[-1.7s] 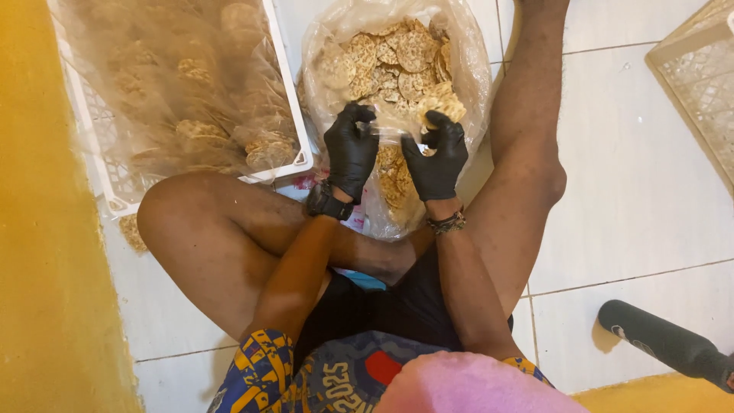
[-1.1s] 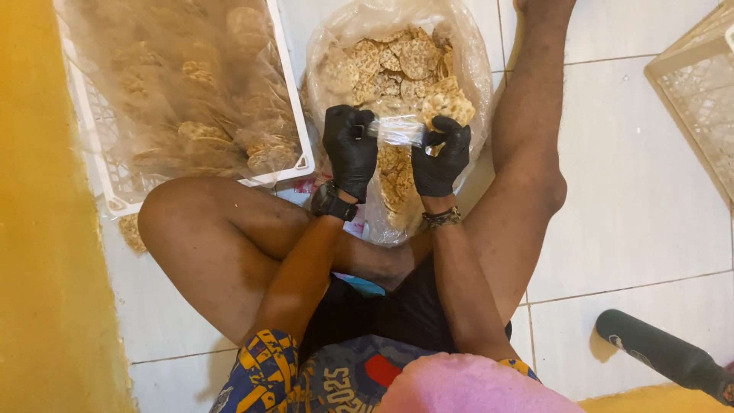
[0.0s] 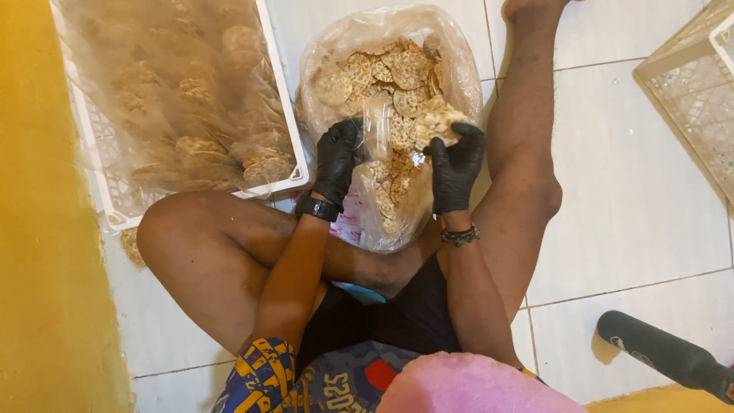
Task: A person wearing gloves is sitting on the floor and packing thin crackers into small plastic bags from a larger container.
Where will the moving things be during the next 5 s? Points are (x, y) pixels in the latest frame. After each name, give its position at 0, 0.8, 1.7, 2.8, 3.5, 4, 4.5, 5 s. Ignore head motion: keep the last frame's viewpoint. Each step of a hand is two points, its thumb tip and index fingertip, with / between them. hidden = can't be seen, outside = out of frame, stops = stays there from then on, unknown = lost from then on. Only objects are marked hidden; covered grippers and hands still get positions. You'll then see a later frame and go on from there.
small clear plastic bag: (374, 124) (400, 141) (397, 143) (392, 148) (392, 147) (353, 114) (385, 133) (349, 116)
thin round cracker: (438, 122) (413, 124) (401, 130) (402, 140) (396, 136) (353, 109) (385, 126) (349, 110)
left hand: (354, 122)/(358, 124) (395, 143)/(384, 157) (394, 145)/(376, 165) (405, 165)/(388, 142) (375, 134)/(377, 149) (343, 123)/(354, 121) (365, 135)/(365, 144) (338, 124)/(341, 129)
right hand: (433, 135)/(461, 126) (417, 140)/(425, 144) (404, 147)/(408, 149) (405, 150)/(422, 127) (407, 146)/(418, 119) (447, 127)/(484, 111) (396, 151)/(409, 132) (399, 143)/(404, 130)

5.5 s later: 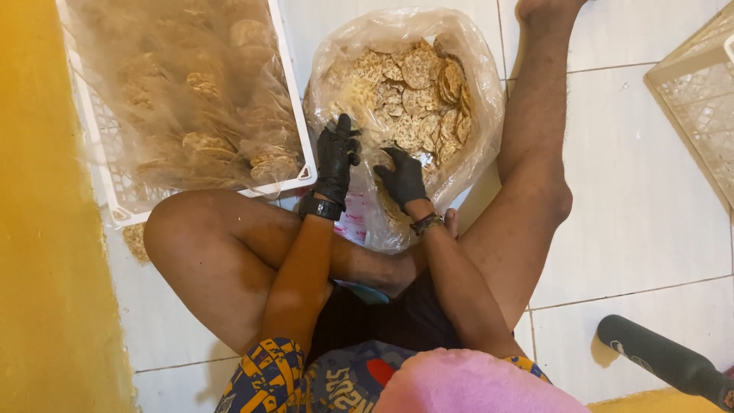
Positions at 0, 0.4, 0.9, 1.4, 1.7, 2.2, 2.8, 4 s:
small clear plastic bag: (358, 106) (369, 118) (387, 138) (380, 134) (386, 134) (361, 112) (353, 112) (379, 124)
thin round cracker: (359, 98) (369, 111) hidden hidden hidden hidden hidden hidden
thin round cracker: hidden (431, 126) (403, 134) hidden hidden hidden hidden hidden
left hand: (346, 117)/(352, 127) (360, 116)/(358, 127) (378, 126)/(373, 135) (380, 121)/(364, 122) (385, 130)/(377, 131) (353, 111)/(349, 118) (348, 110)/(341, 115) (382, 131)/(370, 122)
right hand: (374, 168)/(382, 147) (434, 136)/(459, 113) (409, 145)/(421, 120) (398, 148)/(403, 142) (411, 137)/(416, 122) (400, 142)/(411, 124) (378, 177)/(383, 131) (420, 138)/(433, 123)

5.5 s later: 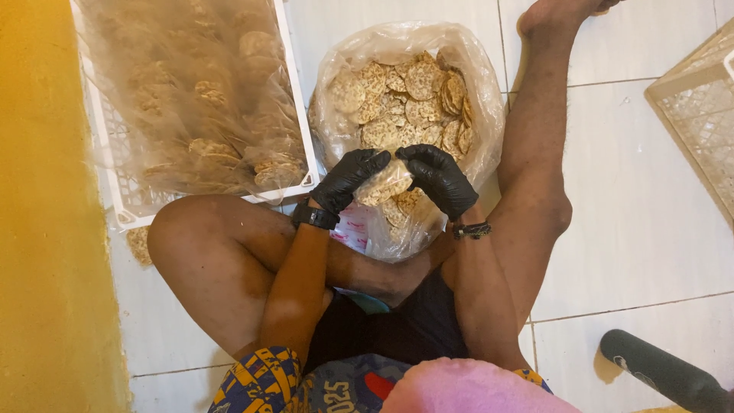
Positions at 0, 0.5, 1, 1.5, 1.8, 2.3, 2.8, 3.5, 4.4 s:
small clear plastic bag: (384, 181) (380, 180) (380, 174) (378, 178) (381, 175) (387, 182) (391, 168) (390, 165) (382, 168)
left hand: (391, 159)/(384, 159) (394, 158)/(378, 159) (386, 148)/(378, 150) (390, 154)/(380, 150) (387, 151)/(379, 143) (393, 167)/(384, 154) (399, 154)/(385, 154) (386, 135)/(392, 148) (390, 151)/(383, 135)
right hand: (413, 162)/(407, 151) (397, 174)/(400, 172) (400, 167)/(397, 155) (392, 185)/(396, 175) (402, 176)/(405, 167) (391, 206)/(400, 195) (405, 157)/(411, 158) (411, 171)/(414, 156) (401, 176)/(405, 168)

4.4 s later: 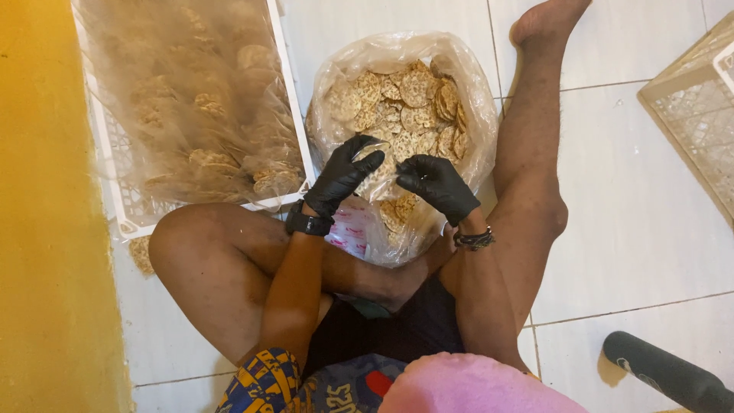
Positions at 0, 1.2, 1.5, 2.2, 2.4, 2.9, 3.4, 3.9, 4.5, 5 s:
small clear plastic bag: (378, 172) (393, 143) (388, 138) (364, 131) (378, 140) (381, 157) (376, 158) (389, 171) (383, 154) (378, 157)
left hand: (386, 155)/(379, 140) (397, 149)/(369, 140) (385, 149)/(354, 130) (376, 145)/(352, 121) (380, 157)/(356, 122) (377, 181)/(372, 143) (379, 171)/(374, 139) (379, 178)/(384, 157) (374, 170)/(366, 136) (351, 155)/(361, 161)
right hand: (397, 180)/(401, 172) (416, 148)/(422, 135) (433, 141)/(440, 129) (451, 144)/(442, 159) (432, 151)/(413, 150) (397, 197)/(404, 174) (410, 168)/(393, 170) (406, 177)/(410, 179) (424, 165)/(434, 151) (389, 189)/(396, 174)

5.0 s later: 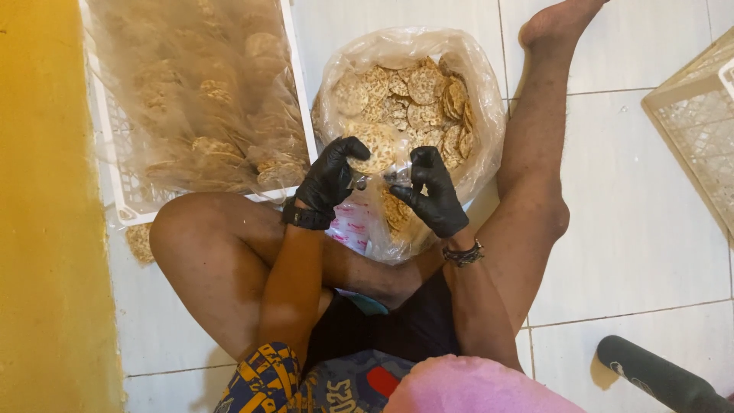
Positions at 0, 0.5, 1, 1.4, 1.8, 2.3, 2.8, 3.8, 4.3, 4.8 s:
small clear plastic bag: (380, 153) (384, 149) (392, 156) (391, 162) (393, 161) (393, 170) (396, 164) (396, 152) (398, 151) (392, 144)
left hand: (352, 149)/(362, 155) (372, 159)/(371, 131) (376, 155)/(379, 130) (374, 149)/(367, 124) (388, 159)/(381, 131) (397, 162)/(390, 127) (389, 148)/(376, 129) (394, 152)/(365, 130) (390, 150)/(378, 123) (385, 147)/(369, 121)
right hand: (390, 185)/(398, 170) (419, 165)/(419, 149) (413, 161)/(420, 145) (411, 164)/(415, 151) (413, 168)/(421, 144) (401, 194)/(411, 154) (411, 184)/(417, 152) (420, 165)/(425, 146) (413, 159)/(428, 135) (404, 159)/(413, 143)

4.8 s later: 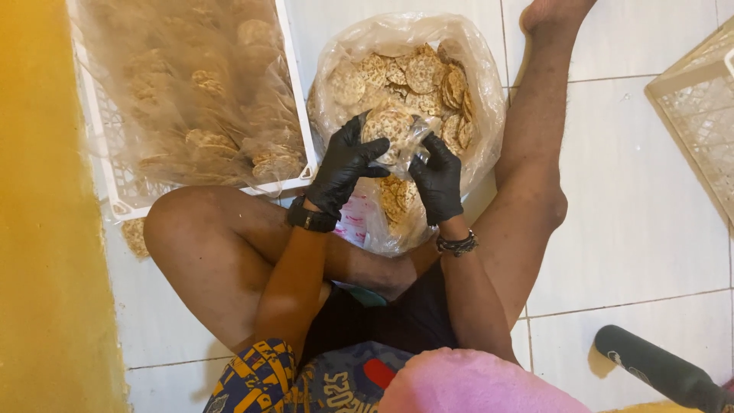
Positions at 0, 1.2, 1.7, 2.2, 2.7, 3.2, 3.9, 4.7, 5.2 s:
small clear plastic bag: (395, 138) (398, 136) (399, 133) (401, 132) (404, 133) (400, 131) (386, 134) (380, 138) (387, 139)
left hand: (387, 141)/(371, 113) (377, 132)/(372, 116) (380, 132)/(373, 109) (384, 133)/(366, 115) (385, 136)/(367, 121) (382, 129)/(373, 128) (373, 131)/(369, 114) (385, 130)/(368, 116) (381, 128)/(360, 115)
right hand: (407, 153)/(416, 136) (419, 145)/(427, 148) (421, 146)/(431, 137) (429, 140)/(437, 131) (431, 141)/(436, 134) (426, 141)/(435, 127) (409, 153)/(420, 147) (398, 156)/(409, 131) (426, 137)/(451, 127)

